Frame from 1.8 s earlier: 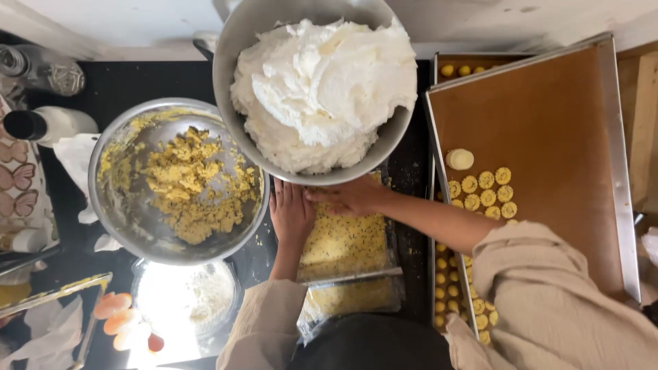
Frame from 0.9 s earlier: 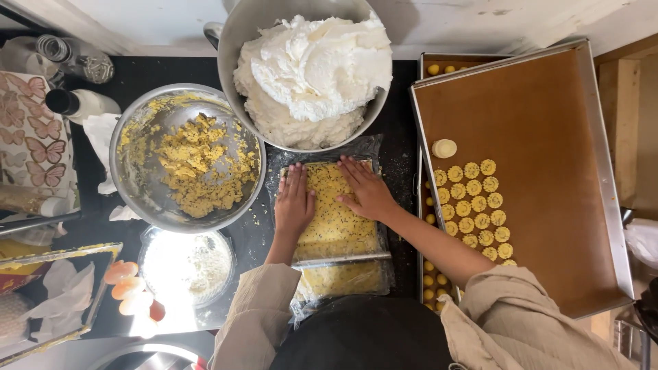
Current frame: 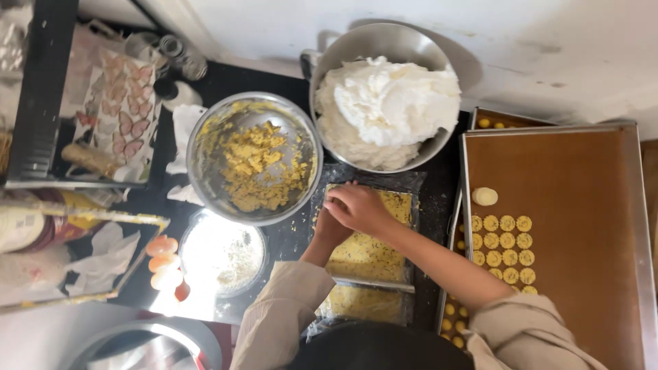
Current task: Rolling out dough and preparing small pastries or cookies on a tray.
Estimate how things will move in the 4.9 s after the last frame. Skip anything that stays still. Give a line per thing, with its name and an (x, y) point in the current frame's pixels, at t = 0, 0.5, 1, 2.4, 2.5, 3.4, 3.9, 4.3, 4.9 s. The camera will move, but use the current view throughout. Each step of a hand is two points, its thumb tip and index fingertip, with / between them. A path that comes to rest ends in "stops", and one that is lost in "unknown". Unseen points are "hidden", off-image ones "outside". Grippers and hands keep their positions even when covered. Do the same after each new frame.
small lump of yellow seeded dough: hidden hidden (247, 181) (338, 193) (340, 193) hidden hidden hidden hidden
left hand: (360, 213)/(360, 186) (355, 219)/(347, 188) (327, 246)/(316, 219) (337, 281)/(326, 248) (337, 281)/(326, 247) (370, 187)/(370, 172) (379, 188)/(377, 173) (397, 200)/(399, 181) (426, 212)/(441, 190)
right hand: (326, 208)/(328, 191) (251, 203)/(247, 202) (244, 179)/(240, 174) (335, 202)/(342, 182) (334, 202)/(346, 179) (358, 228)/(368, 201) (402, 194)/(404, 174) (394, 194)/(404, 171) (460, 238)/(468, 211)

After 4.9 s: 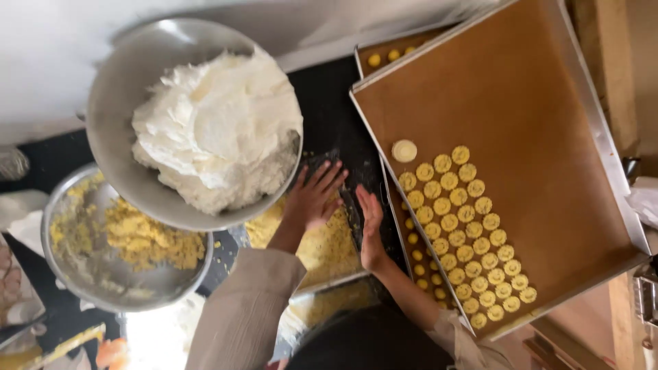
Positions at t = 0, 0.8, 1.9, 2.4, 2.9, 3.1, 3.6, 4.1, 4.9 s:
clear plastic cover sheet: (329, 307) (329, 307) (329, 307) (329, 307) (329, 307) (329, 307) (329, 307) (330, 309) (321, 273)
left hand: (342, 202)/(344, 172) (348, 181)/(348, 154) (295, 215)/(290, 189) (317, 225)/(316, 196) (310, 228)/(307, 198) (290, 230)/(276, 202) (292, 240)/(284, 212) (296, 331)/(276, 319) (275, 304)/(288, 293)
right hand: (370, 229)/(369, 192) (331, 233)/(338, 204) (326, 185)/(326, 156) (331, 214)/(328, 179) (309, 228)/(323, 190) (303, 236)/(312, 195) (301, 228)/(300, 194) (371, 294)/(381, 272) (371, 266)/(365, 265)

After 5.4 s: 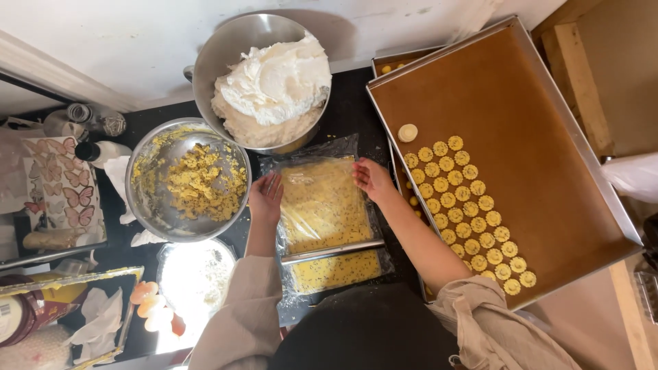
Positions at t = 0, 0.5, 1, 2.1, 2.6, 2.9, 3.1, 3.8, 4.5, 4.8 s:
metal rolling pin: (332, 252) (332, 252) (332, 252) (316, 211) (330, 263) (328, 233) (323, 211) (314, 189) (312, 213) (312, 211)
left hand: (263, 180)/(267, 177) (296, 194)/(289, 181) (326, 205)/(323, 181) (300, 192)/(295, 171) (319, 285)/(308, 262) (316, 244)/(306, 222) (312, 226)/(298, 206) (294, 175)/(288, 156) (301, 181)/(298, 160) (304, 183)/(300, 162)
right hand: (361, 161)/(357, 164) (343, 153)/(350, 151) (351, 151)/(363, 140) (327, 183)/(341, 162) (344, 277)/(348, 247) (342, 236)/(346, 211) (334, 225)/(340, 201) (318, 174)/(330, 153) (319, 181)/(324, 161) (321, 189)/(325, 169)

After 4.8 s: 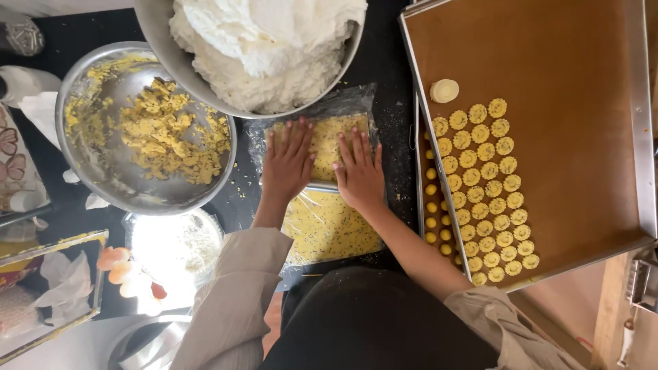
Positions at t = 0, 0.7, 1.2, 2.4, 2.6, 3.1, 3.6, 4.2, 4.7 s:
metal rolling pin: (322, 186) (330, 231) (339, 236) (338, 218) (339, 217) (328, 196) (327, 191) (334, 195) (334, 164)
left hand: (313, 153)/(309, 125) (308, 250)/(294, 226) (309, 251)/(313, 234) (319, 190)/(301, 163) (324, 212)/(307, 188) (314, 167)/(294, 142) (314, 166)/(309, 139) (321, 203)/(308, 177) (319, 138)/(305, 112)
right hand: (335, 162)/(341, 134) (350, 246)/(348, 216) (368, 235)/(368, 222) (346, 177)/(355, 150) (348, 200)/(360, 172) (327, 168)/(336, 139) (327, 157)/(335, 124) (356, 184)/(367, 157) (334, 123)/(344, 92)

